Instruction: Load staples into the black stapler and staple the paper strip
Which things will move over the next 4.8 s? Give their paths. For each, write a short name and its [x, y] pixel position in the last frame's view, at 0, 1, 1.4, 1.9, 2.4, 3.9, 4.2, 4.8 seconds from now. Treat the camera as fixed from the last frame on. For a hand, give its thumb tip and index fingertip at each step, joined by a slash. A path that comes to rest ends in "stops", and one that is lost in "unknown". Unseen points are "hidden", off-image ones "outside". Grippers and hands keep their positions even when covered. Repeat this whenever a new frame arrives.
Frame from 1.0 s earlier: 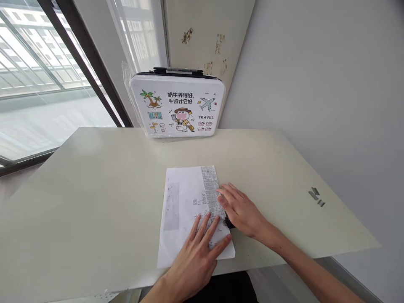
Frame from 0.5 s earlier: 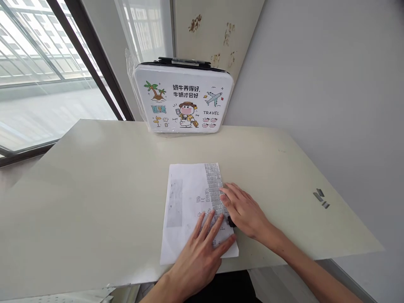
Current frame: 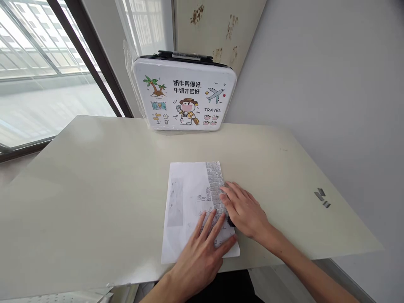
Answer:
black stapler: [234, 221] [244, 219] [266, 214] [292, 210] [289, 202] [213, 172] stops
white paper with writing: [198, 208] [194, 209] [195, 208] [239, 196] [270, 179] stops
left hand: [215, 252]/[236, 237] [209, 254]/[233, 237] [179, 236]/[187, 211] [227, 219]/[232, 198] [261, 197]/[263, 181] [182, 156]/[185, 159] stops
right hand: [222, 196]/[220, 189] [235, 218]/[228, 205] [267, 219]/[262, 210] [292, 215]/[291, 207] [289, 206]/[287, 199] [229, 161]/[220, 163] stops

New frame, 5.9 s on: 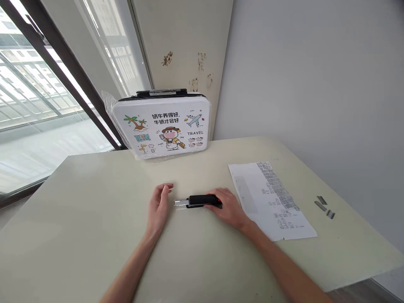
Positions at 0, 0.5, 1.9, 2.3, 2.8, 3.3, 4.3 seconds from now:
black stapler: [203, 201] [198, 208] [194, 177] [184, 174] stops
short staple strip: hidden hidden [171, 203] [176, 205] [208, 206] [312, 203] [313, 207]
left hand: [167, 186]/[172, 187] [173, 190]/[182, 189] [172, 193]/[176, 191] [170, 190]/[184, 186] [179, 192]/[197, 195] [181, 191]/[194, 194] [187, 197]/[192, 197]
right hand: [206, 204]/[205, 199] [207, 211]/[195, 213] [193, 181]/[195, 175] [186, 188]/[186, 176] [210, 210]/[209, 201] [313, 210]/[309, 201] [226, 246]/[226, 255]

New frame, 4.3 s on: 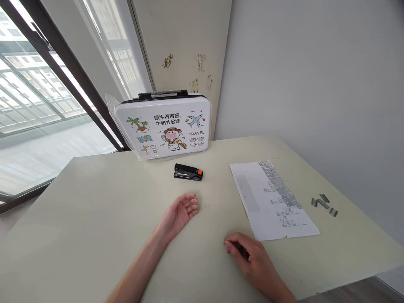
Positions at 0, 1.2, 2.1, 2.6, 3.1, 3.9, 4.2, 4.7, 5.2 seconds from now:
black stapler: [188, 173] [188, 173] [188, 173] [188, 173] [188, 173] [247, 217] [239, 202] [186, 167] [179, 169]
white paper with writing: [270, 197] [270, 197] [252, 209] [194, 243] [194, 245] [184, 238] stops
bunch of staple strips: [327, 205] [327, 205] [327, 205] [327, 205] [327, 205] [327, 205] [327, 205] [327, 205] [320, 201]
left hand: [188, 195]/[194, 196] [190, 196]/[195, 197] [189, 196]/[196, 198] [204, 218]/[205, 200] [199, 215]/[202, 201] [189, 208]/[193, 193] [189, 208]/[193, 193] [188, 207]/[194, 194] [172, 196]/[176, 191]
right hand: [228, 244]/[228, 252] [228, 244]/[227, 253] [259, 218]/[259, 196] [206, 254]/[206, 224] [195, 174]/[195, 166] [254, 218]/[251, 209] [245, 204]/[245, 196] [190, 167]/[191, 161] [300, 194]/[323, 183]

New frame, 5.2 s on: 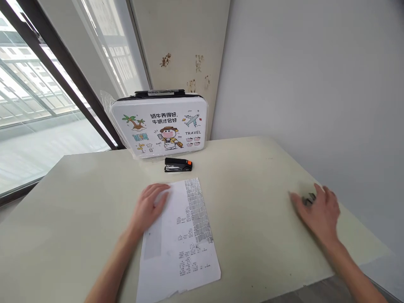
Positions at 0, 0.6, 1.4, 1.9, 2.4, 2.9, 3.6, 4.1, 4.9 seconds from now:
black stapler: [178, 165] [178, 165] [178, 165] [178, 165] [178, 165] [178, 165] [178, 165] [171, 169] [241, 213]
bunch of staple strips: [309, 199] [248, 183] [194, 168] stops
left hand: [168, 196]/[171, 191] [153, 191]/[156, 193] [151, 191]/[154, 193] [146, 189]/[150, 191] stops
right hand: [292, 194]/[312, 183] [213, 169]/[208, 165] [213, 165]/[208, 164] [233, 187]/[230, 191] [234, 187]/[230, 191] [233, 188]/[230, 191] [225, 182]/[222, 186] [169, 171]/[168, 165] [243, 213]/[234, 205]

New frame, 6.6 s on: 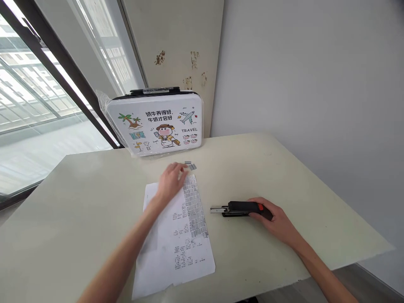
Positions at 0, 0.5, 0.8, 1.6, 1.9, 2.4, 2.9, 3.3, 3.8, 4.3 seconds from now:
black stapler: [246, 210] [247, 209] [247, 209] [247, 210] [247, 209] [247, 209] [246, 215] [238, 228] [232, 231] [234, 232]
white paper with writing: [173, 233] [173, 233] [173, 233] [173, 233] [173, 233] [173, 233] [173, 233] [173, 242] [182, 254] [188, 233]
short staple strip: [182, 167] [196, 176] [218, 207] [218, 209] [218, 210] hidden hidden hidden hidden hidden
left hand: [189, 172]/[190, 170] [196, 178]/[196, 177] [223, 210]/[224, 207] [220, 212]/[219, 209] [214, 213]/[216, 212] [232, 210]/[230, 200] [200, 226]/[204, 214] outside/[198, 259] outside/[214, 278] [190, 280]/[226, 257]
right hand: [251, 212]/[247, 204] [251, 211]/[248, 204] [251, 211]/[247, 203] [251, 211]/[248, 204] [251, 211]/[248, 204] [250, 211]/[247, 205] [250, 217]/[246, 210] [245, 233]/[238, 221] [219, 203]/[213, 206] [217, 207]/[211, 199]

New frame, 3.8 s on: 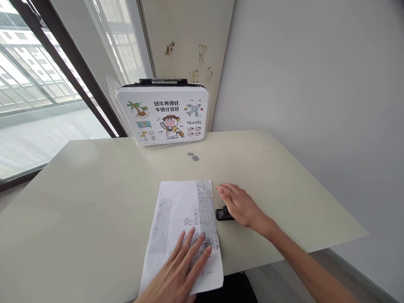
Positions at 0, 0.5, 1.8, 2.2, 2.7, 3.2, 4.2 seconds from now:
white paper with writing: [184, 234] [189, 217] [196, 206] stops
left hand: [185, 284]/[214, 251] [191, 256]/[224, 236] [204, 238]/[231, 229] [205, 240]/[230, 229] [205, 241]/[230, 229] [205, 241]/[230, 229] [214, 257]/[222, 226]
right hand: [221, 189]/[213, 193] [218, 192]/[212, 187] [216, 197]/[213, 188] [216, 198]/[212, 188] [215, 198]/[211, 189] [214, 198]/[211, 189] [221, 196]/[214, 185]

